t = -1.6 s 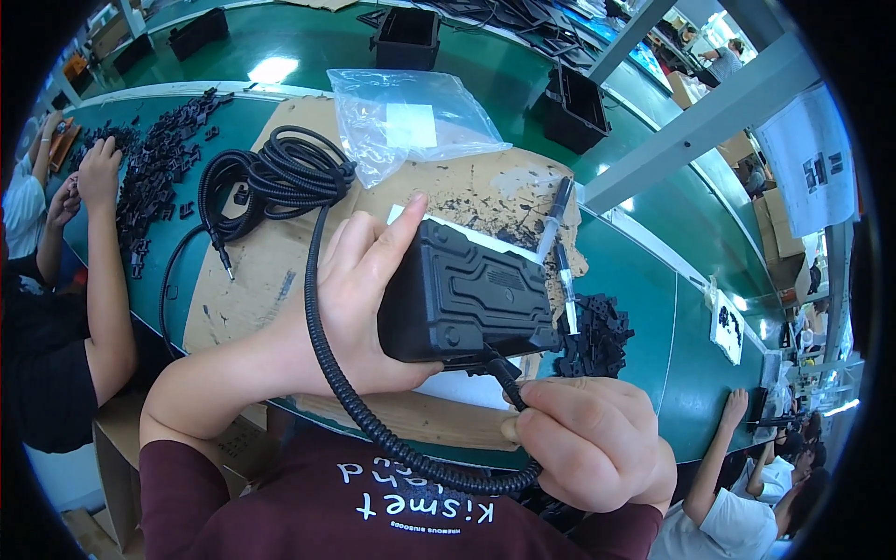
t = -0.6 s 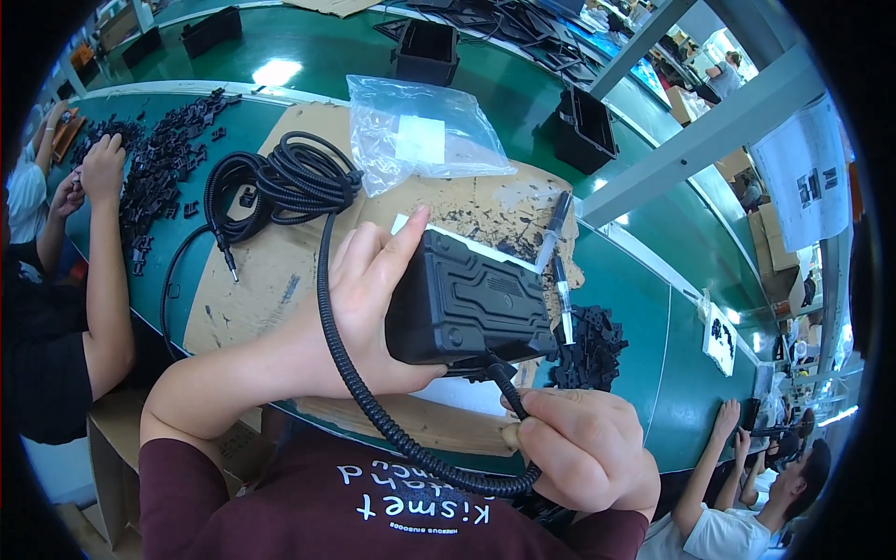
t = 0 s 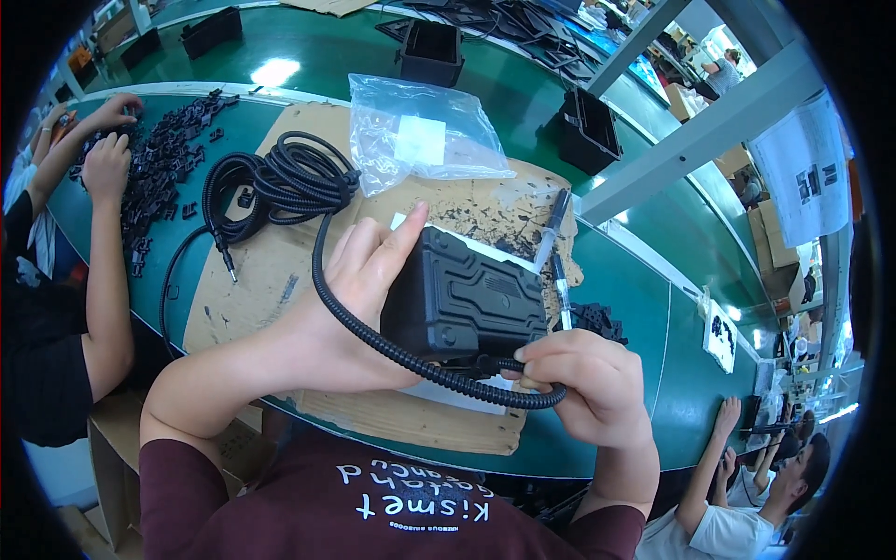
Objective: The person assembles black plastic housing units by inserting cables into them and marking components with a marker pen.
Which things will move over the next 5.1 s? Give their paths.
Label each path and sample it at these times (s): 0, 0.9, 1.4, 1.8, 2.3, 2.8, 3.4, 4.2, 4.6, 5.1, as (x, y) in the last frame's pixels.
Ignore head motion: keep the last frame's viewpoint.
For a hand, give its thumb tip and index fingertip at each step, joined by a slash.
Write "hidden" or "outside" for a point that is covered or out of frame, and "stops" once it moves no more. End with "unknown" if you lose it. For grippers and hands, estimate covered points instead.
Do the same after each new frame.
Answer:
black plastic housing case: (465, 297) (454, 300) (418, 315) (427, 324) stops
coiled black ribbed cable with connector: (315, 199) (321, 210) (299, 227) (303, 234) (307, 232) (306, 230) (309, 235) (297, 234) stops
left hand: (419, 356)/(422, 199) (400, 362)/(391, 211) (366, 399)/(341, 349) (445, 465)/(443, 446) (474, 373)/(475, 388) (446, 387)/(444, 398) (421, 444)/(424, 435) (413, 404)/(425, 377) (422, 417)/(417, 391) (432, 421)/(432, 389)
right hand: (540, 383)/(529, 372) (514, 373)/(512, 360) (474, 369)/(458, 354) (477, 375)/(467, 361) (471, 373)/(466, 358) (466, 374)/(461, 359) (483, 382)/(478, 368) (447, 340)/(451, 313) (468, 424)/(464, 405) (442, 425)/(437, 403)

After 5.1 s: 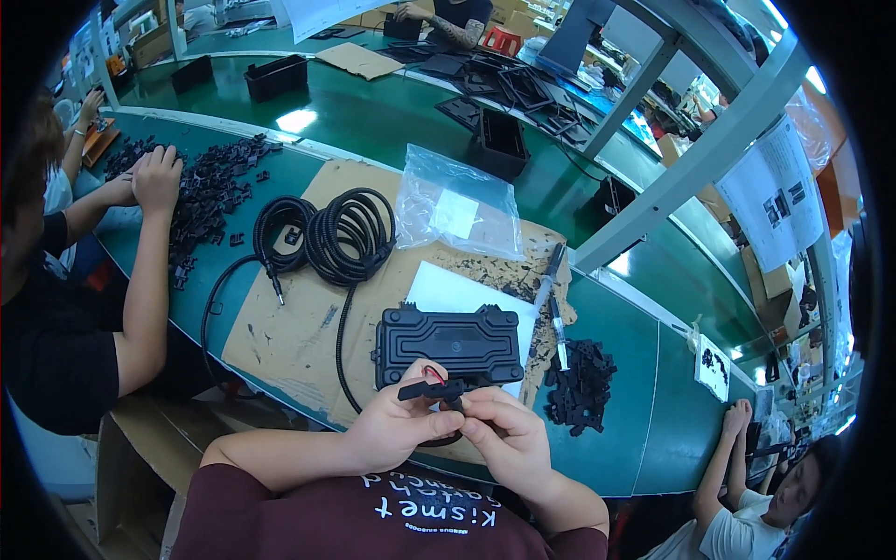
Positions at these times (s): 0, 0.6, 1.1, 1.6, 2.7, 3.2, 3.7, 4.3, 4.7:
left hand: (451, 422)/(452, 395) (419, 446)/(443, 382) (430, 404)/(439, 383) (428, 449)/(424, 418) (432, 432)/(445, 402) (419, 448)/(421, 434) (447, 429)/(469, 396) (447, 434)/(456, 409) (444, 432)/(452, 406)
right hand: (459, 426)/(455, 407) (474, 447)/(465, 436) (480, 437)/(475, 418) (482, 437)/(469, 417) (477, 452)/(462, 437) (517, 420)/(529, 403) (512, 435)/(519, 418) (512, 446)/(518, 419) (504, 447)/(510, 425)

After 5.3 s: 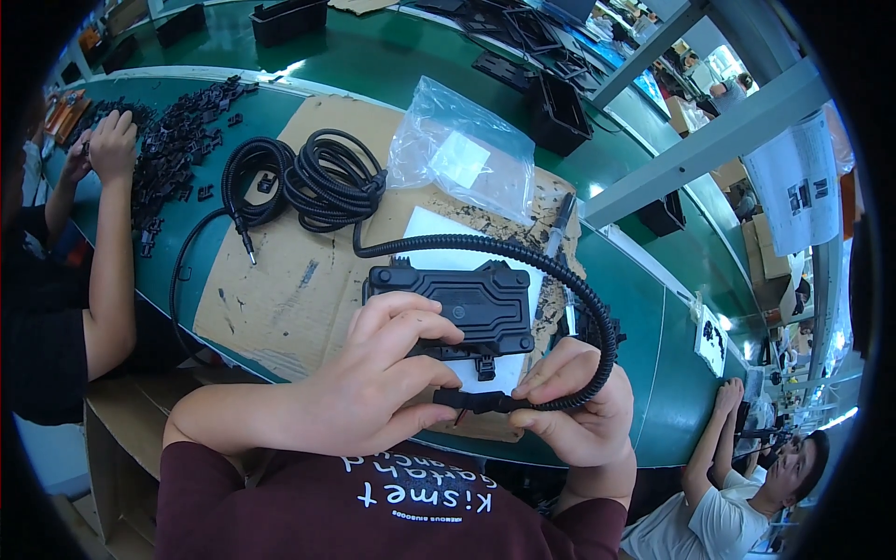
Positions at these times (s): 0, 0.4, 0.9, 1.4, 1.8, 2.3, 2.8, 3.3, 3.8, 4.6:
coiled black ribbed cable with connector: (337, 209) (340, 212) (345, 218) (346, 216) (346, 215) (347, 215) (347, 218) stops
left hand: (438, 417)/(447, 385) (437, 418)/(451, 358) (415, 358)/(419, 265) (415, 360)/(419, 259) (419, 358)/(421, 257) (422, 360)/(422, 262) (422, 365)/(424, 273) (413, 376)/(417, 278) (417, 385)/(429, 379) (417, 376)/(427, 368)
right hand: (501, 425)/(531, 403) (506, 417)/(534, 399) (518, 396)/(548, 380) (509, 401)/(532, 394) (509, 396)/(529, 392) (493, 377)/(506, 366) (493, 375)/(503, 359) (492, 379)/(504, 368) stops

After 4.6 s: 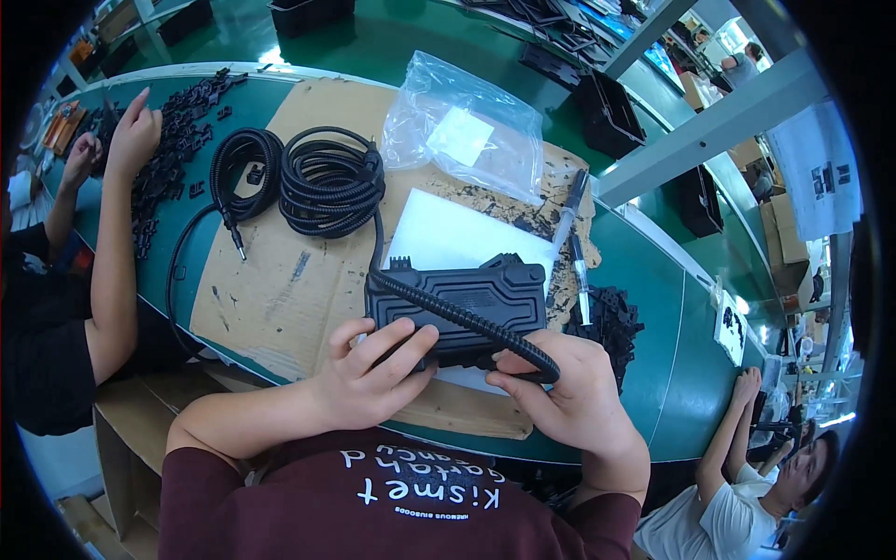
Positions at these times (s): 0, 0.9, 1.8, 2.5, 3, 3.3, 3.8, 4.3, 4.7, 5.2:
black plastic housing case: (456, 308) (447, 297) (436, 293) (432, 301) stops
left hand: (417, 372)/(426, 363) (388, 343)/(410, 332) (405, 365)/(425, 348) (400, 391)/(418, 372) (393, 401)/(401, 392) (398, 406)/(405, 408) (397, 400)/(407, 405) (391, 393)/(403, 400) (400, 394)/(415, 400) (427, 368)/(442, 345)
right hand: (496, 378)/(510, 366) (477, 370)/(494, 352) (494, 379)/(514, 364) (533, 345)/(554, 338) (521, 356)/(544, 343) (484, 407)/(511, 387) (481, 430)/(496, 401) (480, 441)/(495, 408) (476, 443)/(490, 412) (504, 401)/(506, 383)

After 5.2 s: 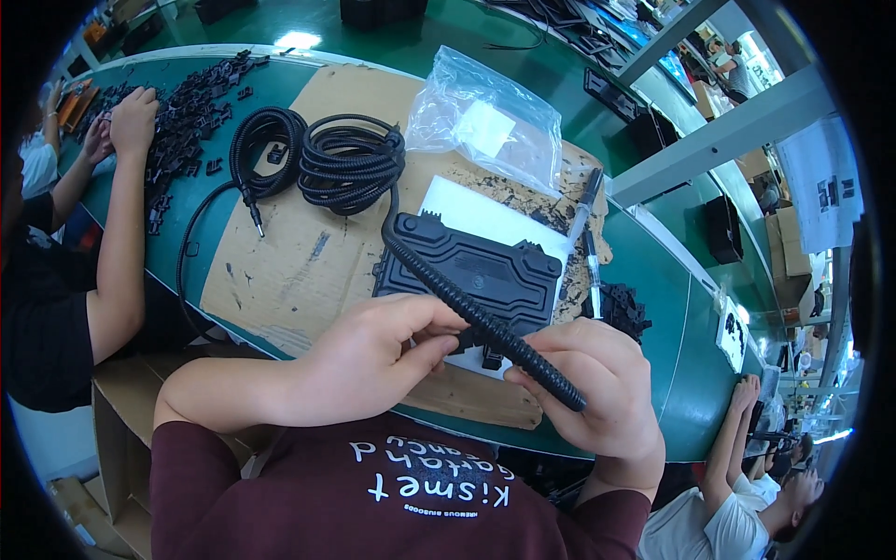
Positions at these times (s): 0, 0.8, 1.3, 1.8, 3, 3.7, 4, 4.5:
coiled black ribbed cable with connector: (354, 193) (352, 199) (349, 199) (348, 198) (348, 200) (344, 203) (348, 201) (351, 214)
left hand: (446, 350)/(463, 328) (442, 340)/(457, 327) (446, 338)/(462, 327) (435, 342)/(455, 332) (431, 354)/(454, 337) (426, 318)/(444, 227) (433, 316)/(456, 257) (455, 337)/(461, 331)
right hand: (523, 384)/(528, 364) (505, 390)/(523, 377) (487, 397)/(501, 404) (483, 395)/(491, 409) (476, 399)/(481, 414) (501, 375)/(518, 368) (499, 384)/(515, 388) (487, 392)/(507, 403)

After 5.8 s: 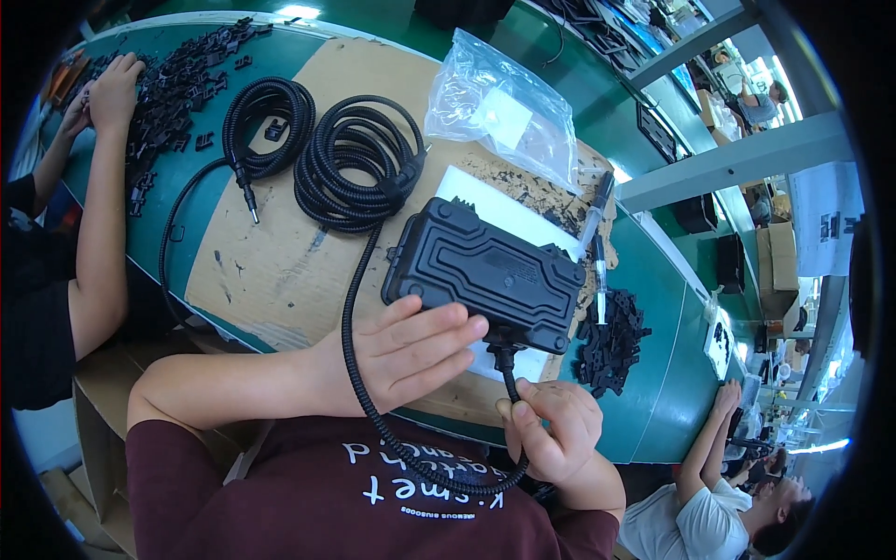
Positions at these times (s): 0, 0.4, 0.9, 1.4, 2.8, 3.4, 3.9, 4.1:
black plastic housing case: (489, 274) (489, 277) (485, 271) (485, 271) (498, 274) (503, 263) stops
left hand: (421, 362)/(454, 343) (424, 313)/(456, 203) (456, 403)/(455, 361) (475, 350)/(467, 343) (453, 314)/(459, 193) (468, 309)/(457, 167) (461, 314)/(456, 176) (463, 315)/(457, 178)
right hand: (494, 401)/(516, 409) (511, 370)/(533, 370) (521, 348)/(543, 344) (525, 332)/(542, 330) (525, 333)/(535, 328) (538, 328)/(554, 325) (547, 329)/(557, 315) (550, 333)/(557, 315)

